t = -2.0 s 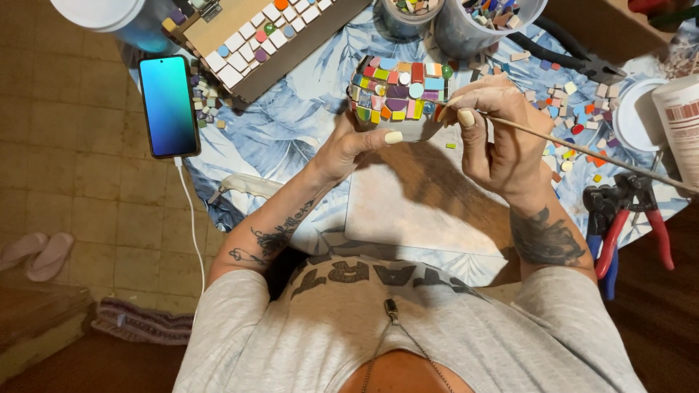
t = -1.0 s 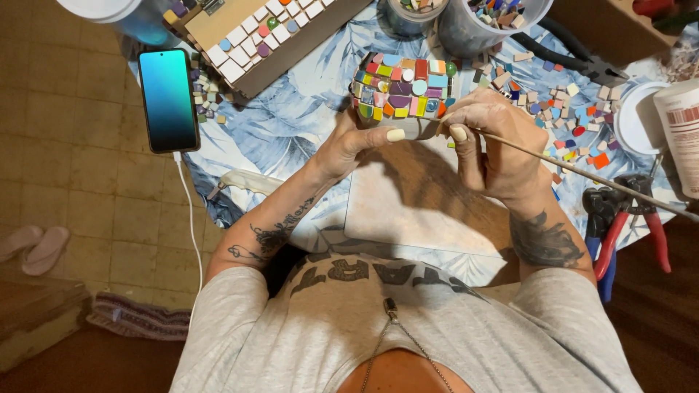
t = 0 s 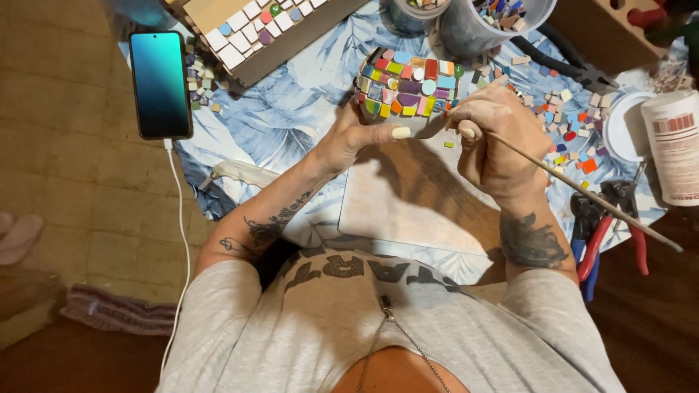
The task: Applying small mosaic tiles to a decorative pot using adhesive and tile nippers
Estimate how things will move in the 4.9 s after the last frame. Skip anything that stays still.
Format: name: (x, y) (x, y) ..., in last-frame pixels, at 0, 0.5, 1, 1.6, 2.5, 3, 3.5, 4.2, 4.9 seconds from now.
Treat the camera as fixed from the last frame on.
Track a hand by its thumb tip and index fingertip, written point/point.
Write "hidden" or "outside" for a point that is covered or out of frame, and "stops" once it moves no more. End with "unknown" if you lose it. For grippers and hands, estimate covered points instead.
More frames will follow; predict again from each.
mosaic-tiled pot: (407, 92) (406, 93) (405, 94) (408, 95) (398, 77) (394, 90) (395, 83) (392, 90) (395, 89)
thin wooden stick: (559, 176) (523, 186) (547, 190) (604, 129) (527, 164) stops
white glue bottle with red lettering: (675, 147) (675, 147) (675, 147) (675, 147) (675, 147) outside (618, 196) (580, 201) (585, 196)
left hand: (411, 133)/(410, 82) (411, 136)/(410, 89) (411, 137)/(410, 86) (393, 136)/(406, 92) (381, 126)/(391, 77) (381, 131)/(387, 81) (388, 126)/(402, 88) (388, 130)/(406, 99) (388, 129)/(408, 103)
right hand: (462, 133)/(449, 117) (443, 136)/(439, 120) (449, 143)/(439, 120) (570, 120)/(536, 111) (606, 139)/(623, 134) (689, 150)/outside (515, 195)/(691, 173) (496, 168)/(608, 198) (500, 169)/(606, 201)

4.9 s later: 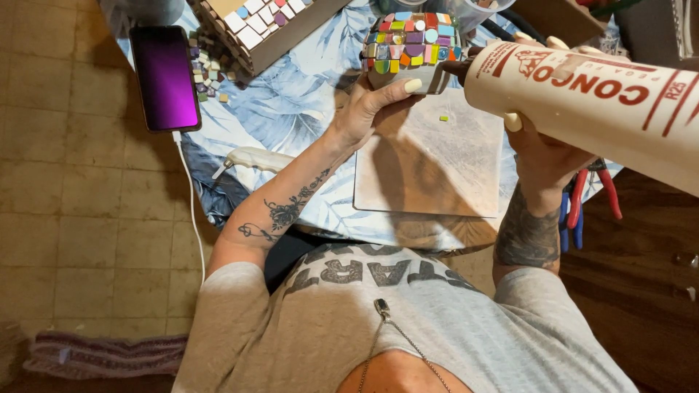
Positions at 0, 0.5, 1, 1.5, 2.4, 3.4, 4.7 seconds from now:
white glue bottle with red lettering: (601, 106) (602, 105) (616, 70) (634, 79) (601, 117) (647, 66) (647, 66)
small lime-green tile: (443, 118) (443, 118) (443, 118) (443, 118) (443, 118) (449, 114) (444, 71)
left hand: (411, 88)/(421, 68) (412, 89)/(422, 71) (413, 89)/(419, 69) (413, 91)/(419, 67) (416, 85)/(417, 52) (412, 90)/(411, 56) (417, 91)/(421, 67)
right hand: (512, 114)/(615, 112) (520, 112)/(629, 84) (602, 89)/(621, 53) (626, 96)/(602, 53) (644, 115)/(648, 131) (458, 114)/(462, 110) (455, 64)/(461, 60)

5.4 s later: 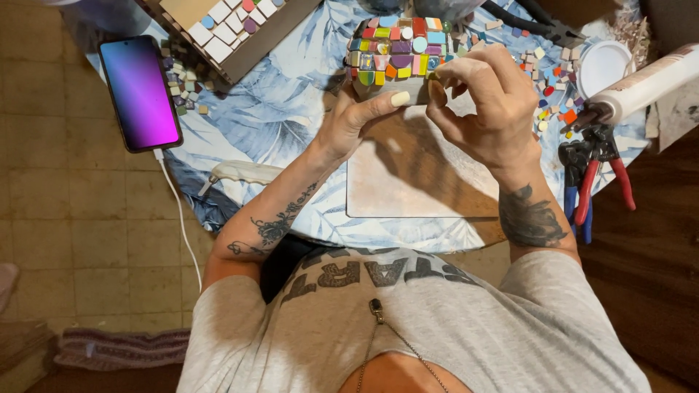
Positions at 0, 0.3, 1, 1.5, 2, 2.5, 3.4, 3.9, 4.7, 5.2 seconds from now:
right hand: (437, 75)/(441, 74) (438, 75)/(442, 78) (436, 78)/(440, 76) (436, 77)/(444, 74) (437, 77)/(444, 74) (437, 79)/(445, 74) (435, 77)/(441, 76) (443, 82)/(439, 75) (418, 129)/(427, 77) (438, 144)/(465, 83)

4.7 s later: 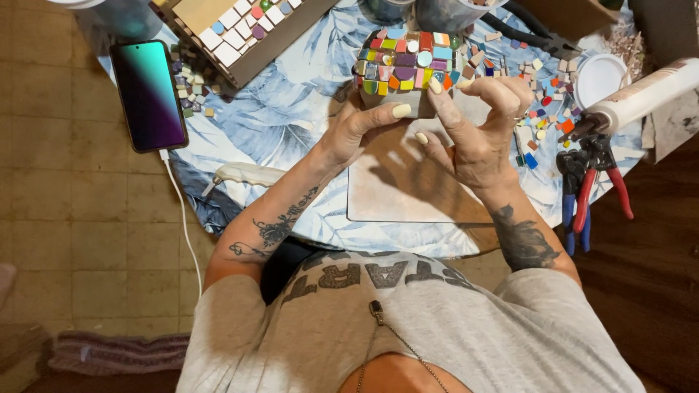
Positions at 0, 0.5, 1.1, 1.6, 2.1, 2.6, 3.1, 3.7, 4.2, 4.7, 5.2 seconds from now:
mosaic-tiled pot: (405, 72) (408, 76) (413, 80) (417, 83) (418, 86) (414, 81) (414, 80) (415, 81) (420, 86) stops
small lime-green tile: (431, 85) (436, 94) (439, 98) (441, 102) (438, 107) (442, 99) (443, 99) (443, 101) (443, 108) stops
left hand: (411, 107)/(414, 82) (412, 111)/(413, 83) (412, 119)/(414, 84) (415, 120)/(418, 84) (407, 124)/(414, 79) (411, 117)/(413, 82) (414, 119)/(413, 84) (413, 119)/(414, 85) (414, 123)/(419, 85) (409, 126)/(420, 88) (409, 127)/(419, 89)
right hand: (420, 134)/(430, 84) (440, 149)/(466, 90) (420, 151)/(437, 103) (423, 154)/(438, 104) (477, 155)/(520, 91) (419, 154)/(440, 97) (418, 153)/(441, 96) (419, 152)/(442, 101) (464, 127)/(481, 101) (452, 111)/(461, 103) (453, 113)/(463, 104)

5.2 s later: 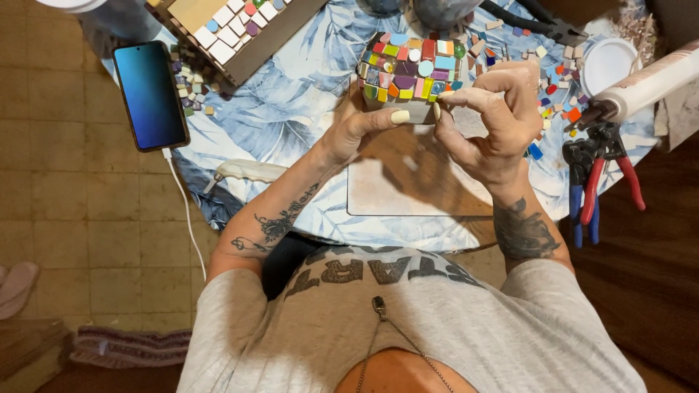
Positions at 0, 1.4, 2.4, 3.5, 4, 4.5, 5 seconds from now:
mosaic-tiled pot: (411, 76) (410, 76) (411, 75) (390, 46) (390, 46) (396, 49) (396, 56)
small lime-green tile: (433, 98) (432, 97) (433, 98) (418, 58) (418, 60) (418, 68) (420, 73)
left hand: (401, 117)/(413, 78) (400, 115)/(410, 78) (401, 116)/(412, 77) (397, 88)/(390, 43) (399, 90)/(391, 46) (389, 91)/(391, 38) (390, 97)/(391, 44)
right hand: (443, 100)/(452, 91) (441, 99)/(451, 88) (444, 103)/(454, 90) (428, 71)/(431, 73) (420, 78)/(428, 71) (567, 30)/(562, 30) (540, 111)/(550, 114)

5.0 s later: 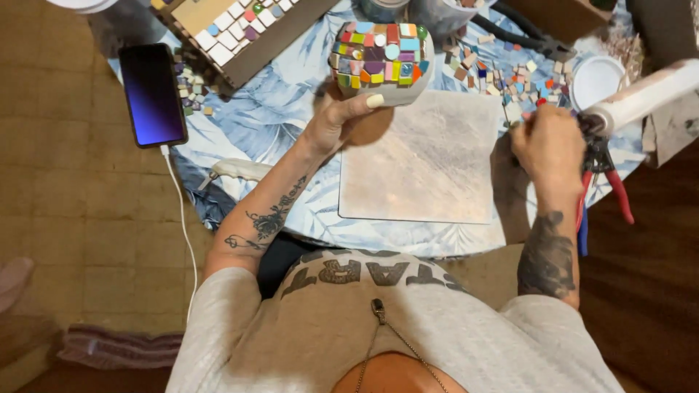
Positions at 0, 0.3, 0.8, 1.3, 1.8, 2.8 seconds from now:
thin wooden stick: (503, 100) (628, 67) (539, 71) (542, 72) (538, 75) (578, 57)
right hand: (526, 122)/(536, 126) (625, 48)/(623, 59) (474, 51)/(453, 55) (462, 54)/(446, 57) (458, 57)/(440, 61) (566, 53)/(543, 48)

